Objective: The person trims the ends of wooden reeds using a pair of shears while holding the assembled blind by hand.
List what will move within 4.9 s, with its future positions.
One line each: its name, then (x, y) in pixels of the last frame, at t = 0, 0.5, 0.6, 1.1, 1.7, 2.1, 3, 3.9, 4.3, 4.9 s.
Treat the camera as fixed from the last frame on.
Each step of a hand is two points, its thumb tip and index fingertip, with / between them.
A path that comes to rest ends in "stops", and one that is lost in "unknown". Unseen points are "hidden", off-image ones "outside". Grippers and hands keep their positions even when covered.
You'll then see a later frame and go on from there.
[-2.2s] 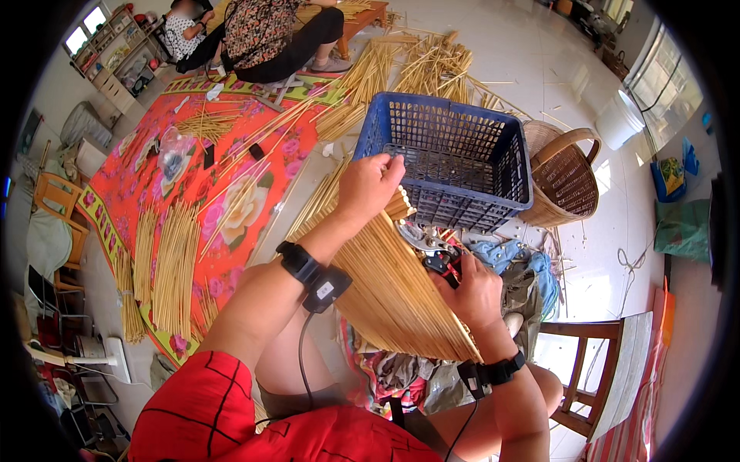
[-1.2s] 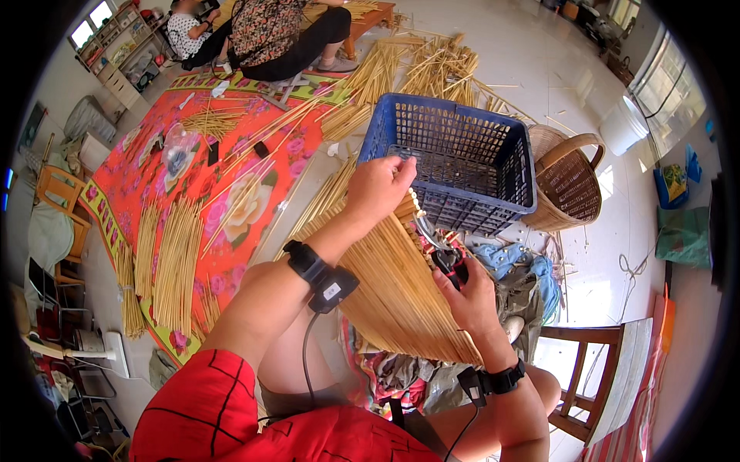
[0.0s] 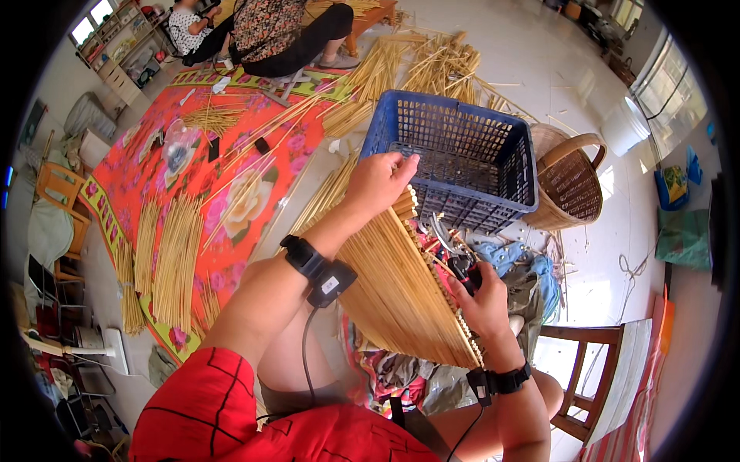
bundled reed blind: (387, 281) (392, 281) (392, 281) (394, 281) (393, 280) (396, 281) (403, 284) (411, 279) stops
red and black pruning shears: (459, 262) (444, 258) (444, 258) (445, 260) (442, 257) (448, 259) (479, 274) (534, 265) (550, 265) (480, 264)
left hand: (417, 159)/(400, 176) (421, 159)/(404, 178) (422, 158)/(404, 178) (423, 159)/(403, 178) (422, 159)/(407, 178) (427, 162)/(409, 179) (435, 199)/(421, 188) stops
right hand: (447, 281)/(472, 275) (433, 277)/(460, 272) (433, 276)/(461, 272) (433, 277)/(462, 272) (433, 275)/(461, 274) (441, 277)/(468, 278) (466, 296)/(482, 287) (538, 268)/(517, 263) (553, 279)/(530, 246) (481, 293)/(503, 268)

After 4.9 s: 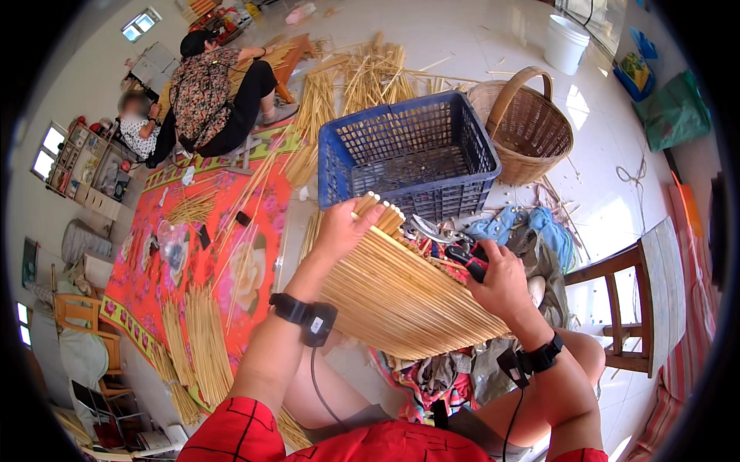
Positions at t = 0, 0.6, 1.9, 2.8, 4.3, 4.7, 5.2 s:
red and black pruning shears: (458, 251) (445, 260) (438, 260) (440, 261) (444, 259) (439, 251) (439, 248)
right hand: (470, 277)/(482, 244) (462, 288)/(475, 258) (447, 280)/(466, 264) (451, 283)/(470, 260) (451, 281)/(469, 259) (445, 273)/(462, 245) (448, 270)/(463, 238)

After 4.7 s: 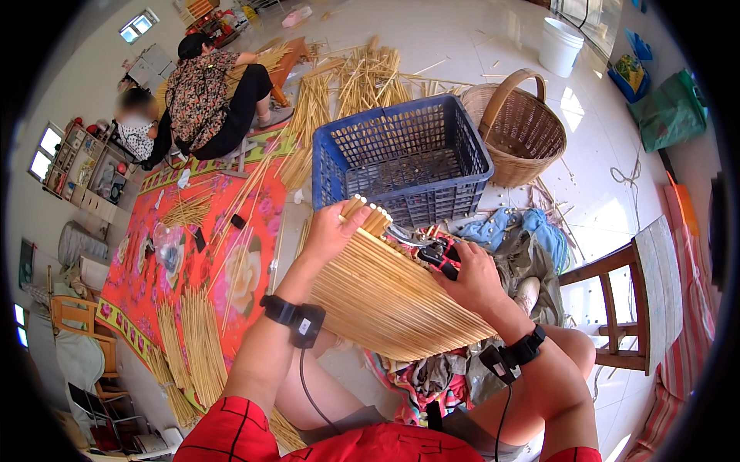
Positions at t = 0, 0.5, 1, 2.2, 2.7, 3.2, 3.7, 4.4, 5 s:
right hand: (438, 273)/(454, 246) (441, 271)/(455, 239) (436, 275)/(450, 249) (436, 274)/(449, 243) (434, 274)/(449, 247) (443, 269)/(456, 237) (446, 261)/(458, 235) (440, 278)/(455, 248) (429, 275)/(449, 249)

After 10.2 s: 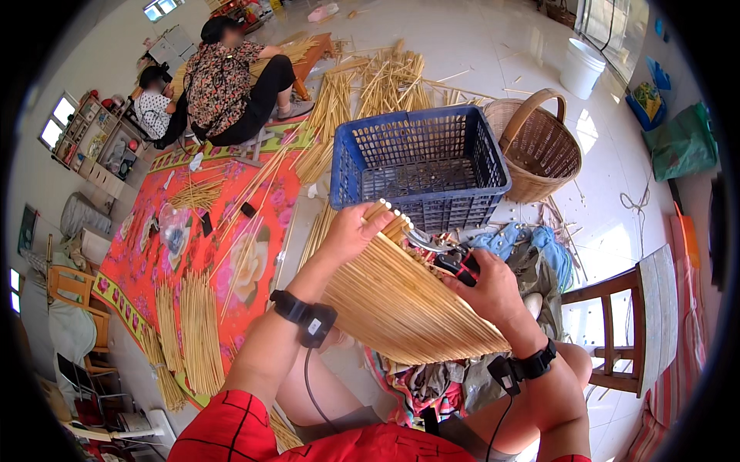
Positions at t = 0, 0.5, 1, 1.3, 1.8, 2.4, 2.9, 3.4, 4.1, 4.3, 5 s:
red and black pruning shears: (451, 258) (451, 263) (444, 260) (445, 258) (445, 256) (445, 267) (436, 262) (437, 262) (436, 259) (436, 258) (451, 260)
right hand: (450, 280)/(470, 256) (454, 283)/(474, 261) (442, 281)/(465, 252) (443, 277)/(466, 254) (445, 275)/(468, 254) (442, 290)/(464, 262) (433, 282)/(455, 258) (434, 282)/(456, 261) (433, 278)/(456, 263) (433, 278)/(458, 265) (448, 283)/(469, 260)

